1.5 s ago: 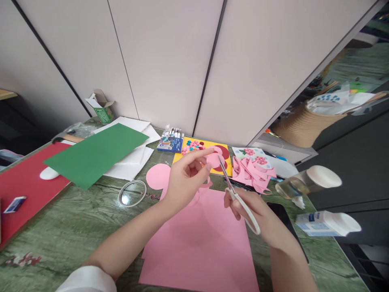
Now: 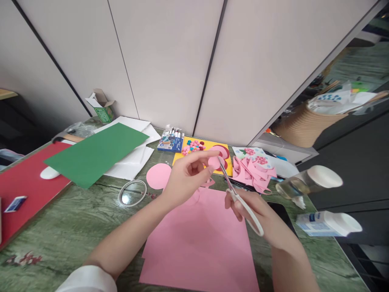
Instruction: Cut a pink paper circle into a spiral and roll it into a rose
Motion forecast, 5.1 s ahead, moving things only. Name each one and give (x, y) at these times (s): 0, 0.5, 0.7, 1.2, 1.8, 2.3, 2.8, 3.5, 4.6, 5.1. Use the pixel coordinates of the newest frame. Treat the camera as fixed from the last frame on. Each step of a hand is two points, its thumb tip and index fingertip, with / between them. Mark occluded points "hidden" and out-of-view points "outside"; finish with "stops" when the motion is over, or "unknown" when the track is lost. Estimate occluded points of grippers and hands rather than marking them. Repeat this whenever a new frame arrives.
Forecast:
pink paper circle with spiral cut: (214, 163) (211, 169) (210, 171) (206, 180) (215, 161) (215, 165) (213, 171) (208, 189) (209, 192) (196, 199)
white-handled scissors: (235, 195) (238, 199) (238, 202) (240, 208) (238, 193) (239, 195) (242, 201) (245, 211) (248, 226) (249, 230)
left hand: (214, 168)/(220, 155) (208, 173)/(220, 161) (205, 176)/(219, 166) (206, 182)/(219, 175) (214, 165)/(216, 154) (217, 167)/(217, 159) (211, 172)/(218, 166) (206, 186)/(218, 182) (211, 191)/(218, 189) (194, 200)/(197, 188)
right hand: (230, 199)/(227, 210) (235, 204)/(235, 219) (236, 207)/(238, 222) (237, 210)/(243, 227) (233, 199)/(235, 213) (234, 199)/(234, 213) (237, 205)/(240, 219) (242, 215)/(252, 230) unknown

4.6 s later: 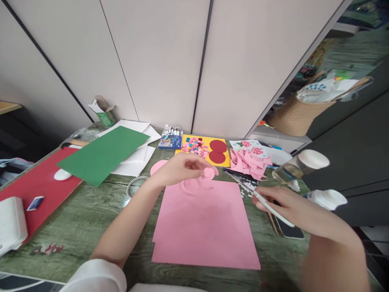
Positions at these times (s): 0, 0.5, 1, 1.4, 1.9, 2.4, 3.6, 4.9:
pink paper circle with spiral cut: (207, 175) (197, 185) (208, 205) (211, 207) (208, 208) (203, 205) (203, 209) (206, 206)
left hand: (208, 174)/(214, 172) (195, 186)/(198, 176) (201, 221)/(210, 221) (201, 209)/(201, 199) (203, 201)/(200, 189) (204, 206)/(204, 204) (205, 214)/(203, 220) (203, 206)/(202, 202)

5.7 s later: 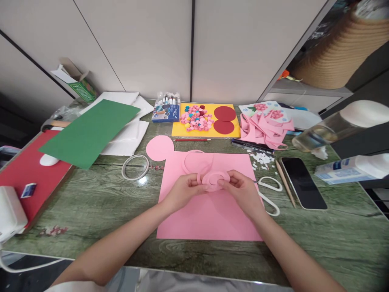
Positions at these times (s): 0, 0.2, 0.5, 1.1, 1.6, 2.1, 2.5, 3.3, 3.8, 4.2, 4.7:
pink paper circle with spiral cut: (213, 180) (210, 183) (215, 185) (225, 179) (225, 194) (214, 188) (211, 188) (213, 183) (211, 182) (211, 185) (209, 182)
left hand: (210, 188)/(211, 186) (205, 186)/(210, 188) (204, 196)/(217, 192) (195, 168)/(197, 166) (201, 176)/(225, 195) (211, 190)/(213, 179) (210, 190)/(213, 183) (207, 187)/(211, 173) (194, 183)/(199, 171) (217, 214)/(214, 186) (159, 167)/(157, 165)
right hand: (219, 182)/(220, 180) (219, 185)/(224, 163) (219, 194)/(219, 169) (226, 177)/(224, 171) (231, 190)/(227, 182) (218, 189)/(217, 182) (225, 179)/(221, 172) (224, 178)/(220, 168) (234, 175)/(225, 165) (226, 185)/(213, 174) (208, 201)/(206, 176)

